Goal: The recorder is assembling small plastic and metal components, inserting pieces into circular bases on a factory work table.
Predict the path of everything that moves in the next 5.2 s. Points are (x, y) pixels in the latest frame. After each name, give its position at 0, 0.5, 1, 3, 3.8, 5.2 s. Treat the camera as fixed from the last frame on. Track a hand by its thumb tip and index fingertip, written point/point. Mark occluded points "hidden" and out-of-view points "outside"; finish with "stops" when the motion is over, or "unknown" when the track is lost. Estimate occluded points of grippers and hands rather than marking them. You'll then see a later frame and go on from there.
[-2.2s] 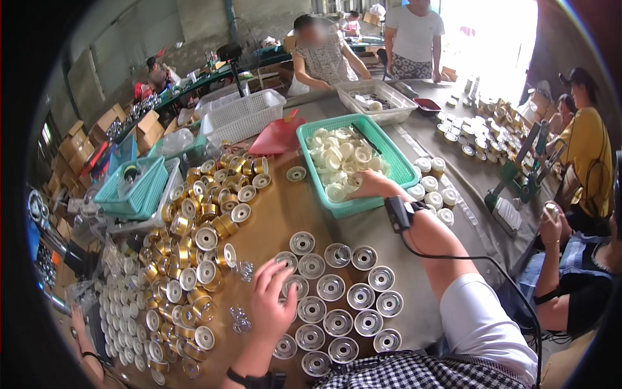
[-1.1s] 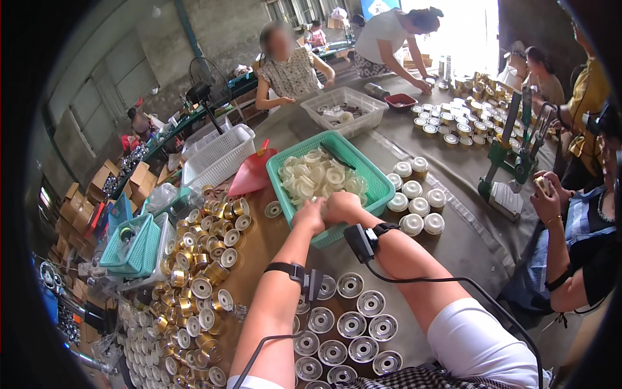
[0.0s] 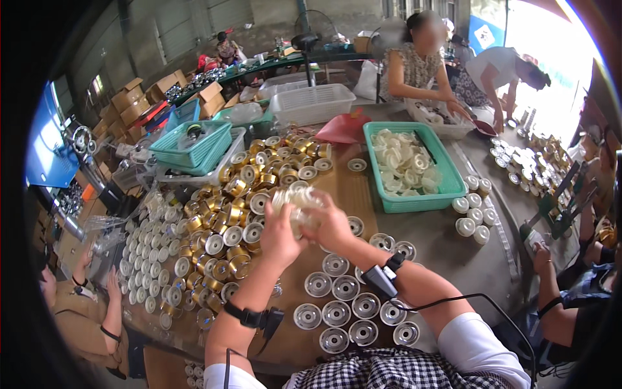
bunch of white plastic caps: (296, 206) (282, 241) (277, 257) (269, 258) stops
white plastic cap: hidden (305, 241) (402, 257) (412, 274) (430, 270) (430, 270)
left hand: (303, 234)/(292, 205) (282, 270)/(276, 252) (284, 276)/(282, 267) unknown
right hand: (303, 230)/(304, 213) (303, 254)/(293, 230) (401, 252)/(399, 236) (411, 284)/(413, 264) (386, 246)/(385, 234) (296, 308)/(287, 294)

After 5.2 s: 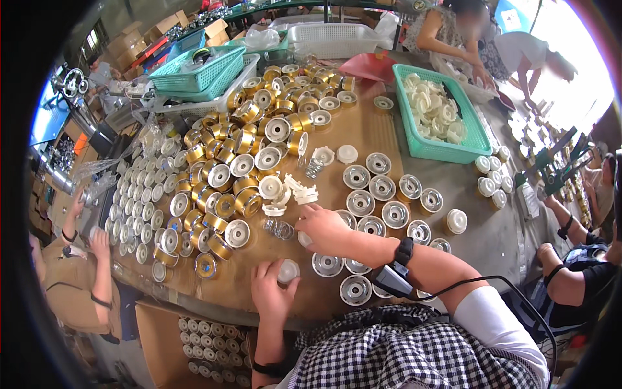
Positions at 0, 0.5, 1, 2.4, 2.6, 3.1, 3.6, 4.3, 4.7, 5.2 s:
white plastic cap: (287, 271) (327, 261) stops
white plastic cap: (305, 237) (354, 247) (356, 257) stops
white plastic cap: hidden hidden hidden (296, 254) (296, 250) (341, 223) stops
white plastic cap: hidden hidden hidden (317, 196) (317, 196) (317, 196) (313, 198) (356, 202) (362, 200) (362, 200)
white plastic cap: hidden hidden hidden hidden hidden hidden hidden (297, 213) (349, 224) (357, 176)
left hand: (296, 282)/(283, 262) (332, 272)/(320, 250) (337, 273)/(327, 250) (299, 264)/(291, 243) (305, 260)/(296, 237) (345, 236)/(340, 213) (297, 219)/(287, 205) (290, 218)/(287, 210) (338, 225)/(339, 219) (320, 215)/(321, 199)
right hand: (311, 249)/(301, 233) (355, 260)/(346, 238) (354, 263)/(346, 242) (375, 238)/(370, 218) (367, 241)/(367, 222) (366, 235)/(364, 218) (317, 209)/(311, 192) (356, 216)/(352, 192) (357, 244)/(344, 213) (356, 186)/(357, 167)

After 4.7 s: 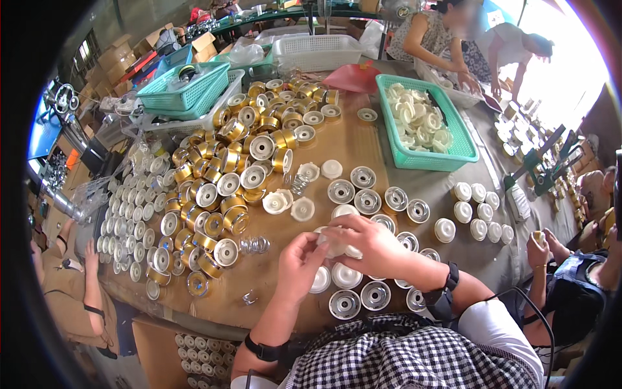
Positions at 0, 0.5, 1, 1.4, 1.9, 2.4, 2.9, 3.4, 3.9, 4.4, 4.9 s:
white plastic cap: (332, 242) (341, 192) stops
white plastic cap: (302, 209) (305, 215) (315, 221) (369, 201) stops
white plastic cap: hidden hidden hidden (278, 201) (286, 219) (337, 226) (360, 178) stops
white plastic cap: hidden hidden hidden hidden (282, 199) (282, 199) (276, 198) (319, 216) (398, 194) (391, 200) (391, 199)
left hand: (323, 243)/(323, 237) (306, 232)/(306, 216) (314, 225)/(305, 207) (284, 217)/(276, 200) (284, 220)/(287, 215) (335, 233)/(339, 224) (291, 210)/(283, 191) (304, 217)/(306, 195) (335, 201)/(330, 181) (323, 185)/(327, 157) (315, 146)/(300, 142)
right hand: (342, 260)/(327, 231) (340, 202)/(341, 183) (324, 240)/(314, 211) (369, 211)/(370, 187) (355, 220)/(352, 190) (341, 248)/(334, 211) (358, 190)/(361, 171) (329, 236)/(317, 209) (394, 210)/(398, 187) (388, 213)/(392, 195) (387, 211)/(392, 189)

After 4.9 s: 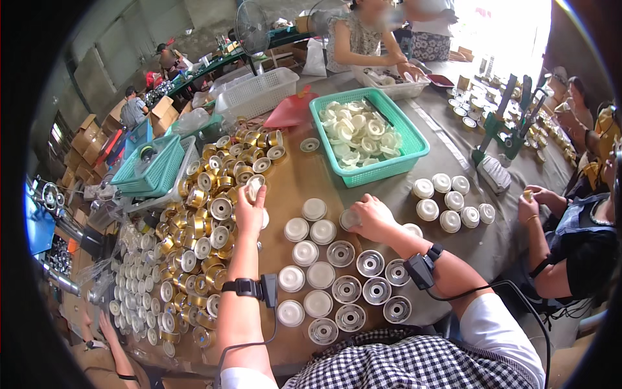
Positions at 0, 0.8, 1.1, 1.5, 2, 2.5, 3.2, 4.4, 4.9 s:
handful of white plastic caps: hidden hidden hidden hidden hidden hidden hidden (357, 136) (437, 221)
white plastic cap: hidden (398, 353) (398, 230) (373, 227) (372, 227) (379, 226) stops
white plastic cap: (255, 188) (354, 352) (350, 354) (333, 264) (340, 253) stops
left hand: (266, 192)/(254, 191) (364, 363)/(368, 343) (348, 368)/(353, 341) (342, 277)/(334, 250) (352, 267)/(339, 233) (340, 255)/(339, 229) (339, 254)/(329, 218) (193, 324)/(251, 217) unknown
right hand: (351, 231)/(351, 209) (410, 358)/(389, 350) (396, 252)/(395, 227) (372, 242)/(371, 221) (371, 245)/(371, 219) (437, 269)/(440, 250) (477, 333)/(478, 336) (352, 149)/(351, 126) (430, 223)/(436, 189)

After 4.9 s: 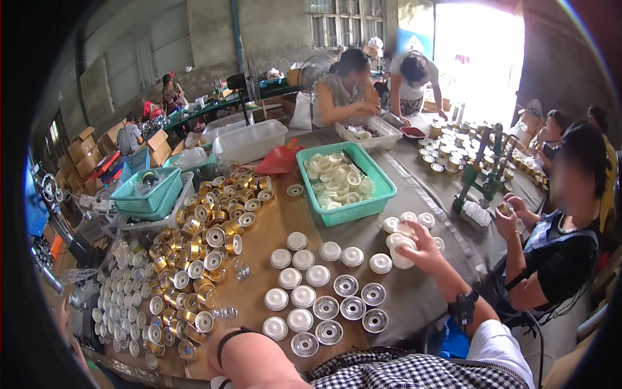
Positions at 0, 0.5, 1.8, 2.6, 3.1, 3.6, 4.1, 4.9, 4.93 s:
handful of white plastic caps: (401, 248) (400, 282) (349, 345) (346, 346) (351, 349) (337, 350) (343, 353) (325, 352) (324, 350)
white plastic cap: hidden hidden (399, 305) (375, 294) (379, 285) stops
white plastic cap: hidden hidden hidden hidden hidden hidden (344, 333) (346, 284) (346, 285)
right hand: (395, 249)/(400, 222) (394, 281)/(400, 258) (400, 296)/(407, 285) (372, 303)/(376, 286) (361, 344)/(354, 315) (351, 319)/(352, 301) (351, 343)/(336, 324) (344, 295)/(345, 276) (344, 295)/(345, 276)

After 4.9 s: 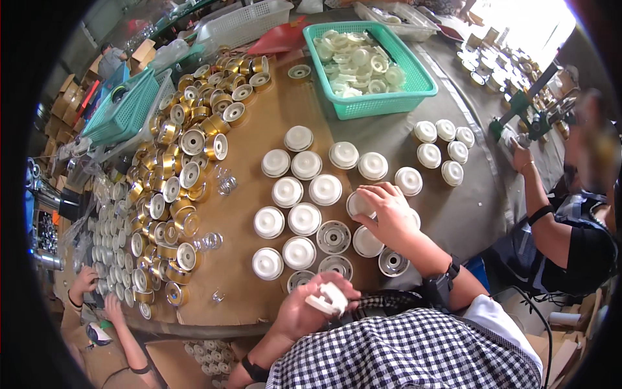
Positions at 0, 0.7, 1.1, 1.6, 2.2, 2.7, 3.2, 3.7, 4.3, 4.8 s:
white plastic cap: (344, 155) (344, 155) (344, 155) (344, 155) (344, 155) (344, 155) (344, 155) (344, 155) (343, 153) (361, 146)
white plastic cap: (373, 165) (373, 165) (373, 165) (373, 165) (373, 165) (373, 165) (373, 165) (373, 165) (373, 165) (393, 145)
white plastic cap: (326, 190) (326, 190) (326, 190) (326, 190) (326, 190) (326, 190) (326, 190) (326, 190) (326, 190) (345, 171)
white plastic cap: (412, 220) (412, 220) (412, 220) (412, 220) (412, 220) (412, 220) (444, 182) (479, 159) stops
white plastic cap: (368, 241) (368, 241) (368, 241) (368, 241) (368, 241) (367, 240) (404, 200) (450, 163) stops
white plastic cap: (361, 204) (359, 206) (359, 206) (359, 206) (359, 206) (359, 206) (359, 206) (359, 206) (359, 206) (393, 175)
white plastic cap: hidden (410, 254) (391, 258) (401, 251) (397, 259) (412, 252) (443, 211) (460, 197) (476, 182) (476, 182)
white plastic cap: hidden (318, 311) (327, 274) (334, 271) (333, 272) (332, 269) (376, 256) (428, 196) (431, 189) (431, 189)
left hand: (309, 286)/(339, 276) (305, 292)/(322, 282) (332, 294)/(324, 269) (335, 287)/(330, 273) (329, 292)/(334, 281) (331, 290)/(335, 276) (366, 276)/(377, 262) (419, 210)/(429, 197) (302, 232)/(288, 197) (283, 245)/(266, 216)
right hand: (357, 218)/(360, 191) (408, 270)/(411, 237) (390, 274)/(392, 247) (396, 269)/(399, 239) (376, 272)/(385, 228) (361, 274)/(357, 234) (397, 217)/(396, 185) (441, 176)/(446, 148) (331, 207)/(320, 171) (342, 196)/(347, 160)

